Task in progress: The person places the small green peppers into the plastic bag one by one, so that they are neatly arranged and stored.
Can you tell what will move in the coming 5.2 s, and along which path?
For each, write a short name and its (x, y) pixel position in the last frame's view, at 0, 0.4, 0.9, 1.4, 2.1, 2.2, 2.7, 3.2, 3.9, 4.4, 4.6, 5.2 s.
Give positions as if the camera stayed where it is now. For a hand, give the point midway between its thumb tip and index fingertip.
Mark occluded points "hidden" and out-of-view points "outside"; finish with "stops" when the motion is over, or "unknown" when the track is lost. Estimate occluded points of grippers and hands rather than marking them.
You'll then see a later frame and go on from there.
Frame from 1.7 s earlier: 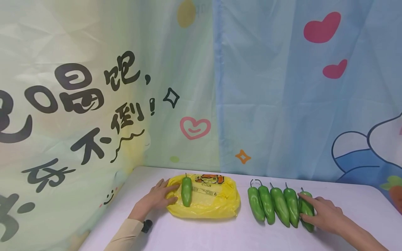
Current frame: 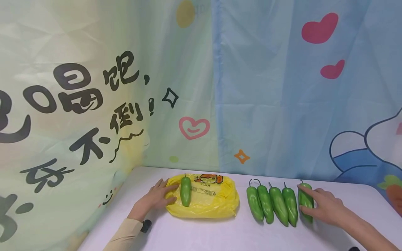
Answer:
small green pepper: (306, 202) (304, 201) (300, 199) (296, 197) (289, 196) (288, 196) (282, 194) (276, 194) (268, 193) (260, 191) (257, 191) (250, 190)
right hand: (301, 195) (299, 193) (295, 192) (291, 190) (284, 189) (282, 188) (277, 187) (271, 186) (264, 186) (256, 185) (253, 185) (247, 185)

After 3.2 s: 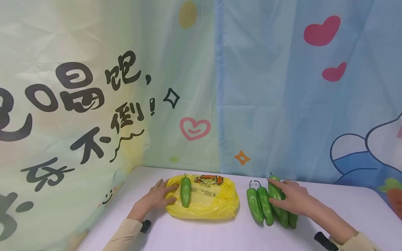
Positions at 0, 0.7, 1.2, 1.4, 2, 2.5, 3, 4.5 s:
small green pepper: (276, 195) (268, 194) (261, 192) (257, 192) (251, 192) (244, 191) (236, 191) (219, 189)
right hand: (271, 188) (265, 187) (257, 187) (253, 187) (247, 186) (240, 186) (234, 185) (218, 184)

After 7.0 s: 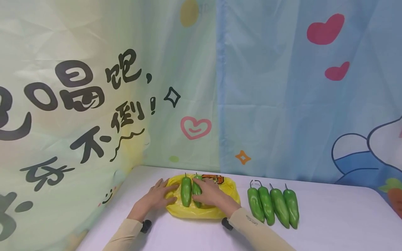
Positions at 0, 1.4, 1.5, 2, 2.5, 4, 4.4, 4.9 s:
right hand: (197, 185) (199, 186) (201, 186) (209, 187) (216, 184) (241, 192) (245, 194) (251, 195)

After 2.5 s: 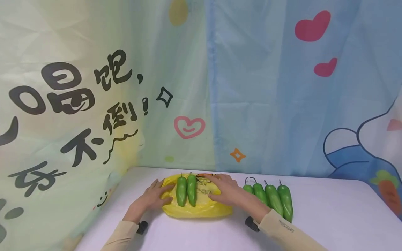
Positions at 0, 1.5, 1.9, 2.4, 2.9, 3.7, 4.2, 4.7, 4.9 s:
right hand: (211, 183) (235, 190) (240, 191) (245, 192) (251, 192) (263, 193) (279, 192) (283, 197) (283, 197)

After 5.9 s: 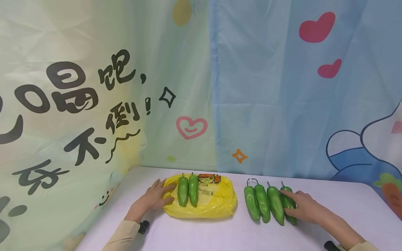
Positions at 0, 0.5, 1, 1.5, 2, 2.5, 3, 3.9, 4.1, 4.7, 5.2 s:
small green pepper: (289, 205) (290, 201) (290, 196) (288, 195) (284, 196) (280, 194) (272, 192) (259, 190) (256, 190) (248, 190) (239, 189)
right hand: (284, 199) (286, 195) (285, 191) (283, 189) (279, 190) (276, 188) (268, 187) (256, 185) (253, 185) (246, 185) (236, 184)

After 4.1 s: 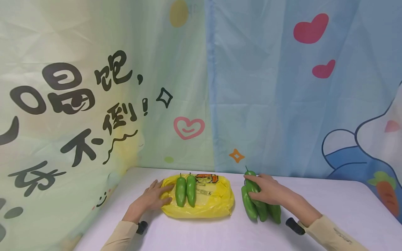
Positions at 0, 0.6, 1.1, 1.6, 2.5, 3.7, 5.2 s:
small green pepper: (252, 189) (245, 189) (236, 188) (227, 186) (216, 186) (205, 189) (200, 189)
right hand: (250, 184) (243, 185) (234, 184) (226, 183) (215, 181) (205, 183) (200, 183)

